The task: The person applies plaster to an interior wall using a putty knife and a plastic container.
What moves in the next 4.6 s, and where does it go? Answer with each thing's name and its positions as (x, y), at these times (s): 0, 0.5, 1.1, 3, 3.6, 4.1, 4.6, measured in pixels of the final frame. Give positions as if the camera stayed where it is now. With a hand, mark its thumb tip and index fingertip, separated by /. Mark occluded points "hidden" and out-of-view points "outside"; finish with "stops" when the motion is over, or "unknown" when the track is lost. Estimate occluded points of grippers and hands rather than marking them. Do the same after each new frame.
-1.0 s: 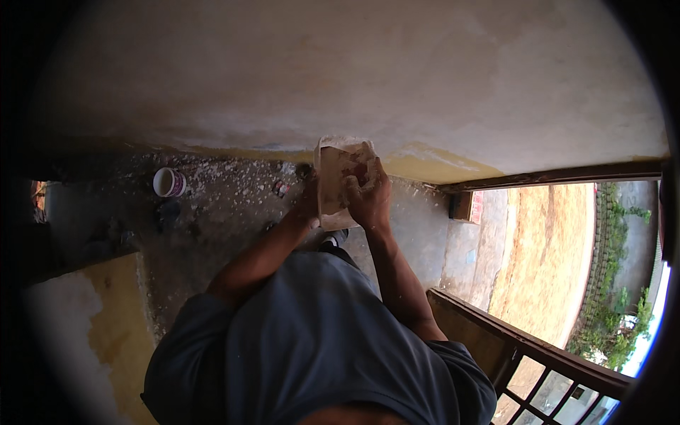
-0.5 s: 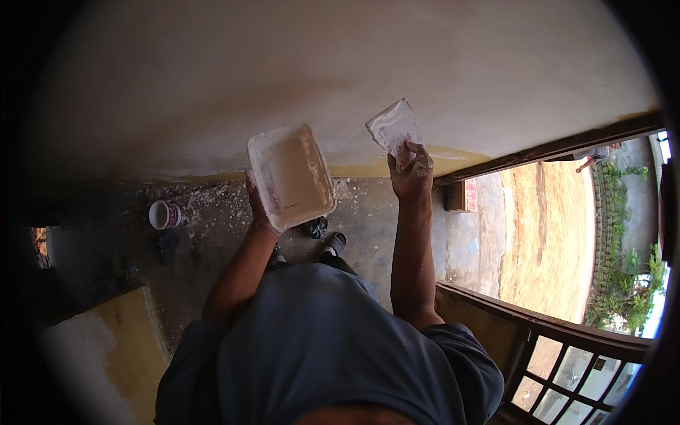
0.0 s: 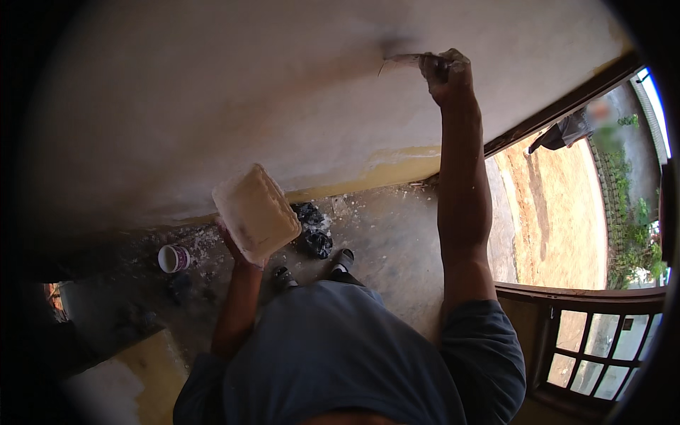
rectangular plastic plaster container: (256, 214) (260, 212) (257, 213) (244, 216) (228, 226) (215, 229) (201, 238)
plaster-covered putty knife: (416, 60) (433, 101) outside outside (216, 172) (206, 229) (189, 221)
left hand: (215, 214)/(243, 187) (218, 216)/(244, 187) (218, 219)/(242, 194) (208, 228)/(226, 199) (198, 248)/(211, 216) (191, 248)/(202, 219) (179, 260)/(189, 230)
right hand: (449, 49)/(444, 53) (448, 99)/(448, 95) outside outside (222, 165)/(219, 155) (212, 221)/(202, 208) (195, 213)/(188, 202)

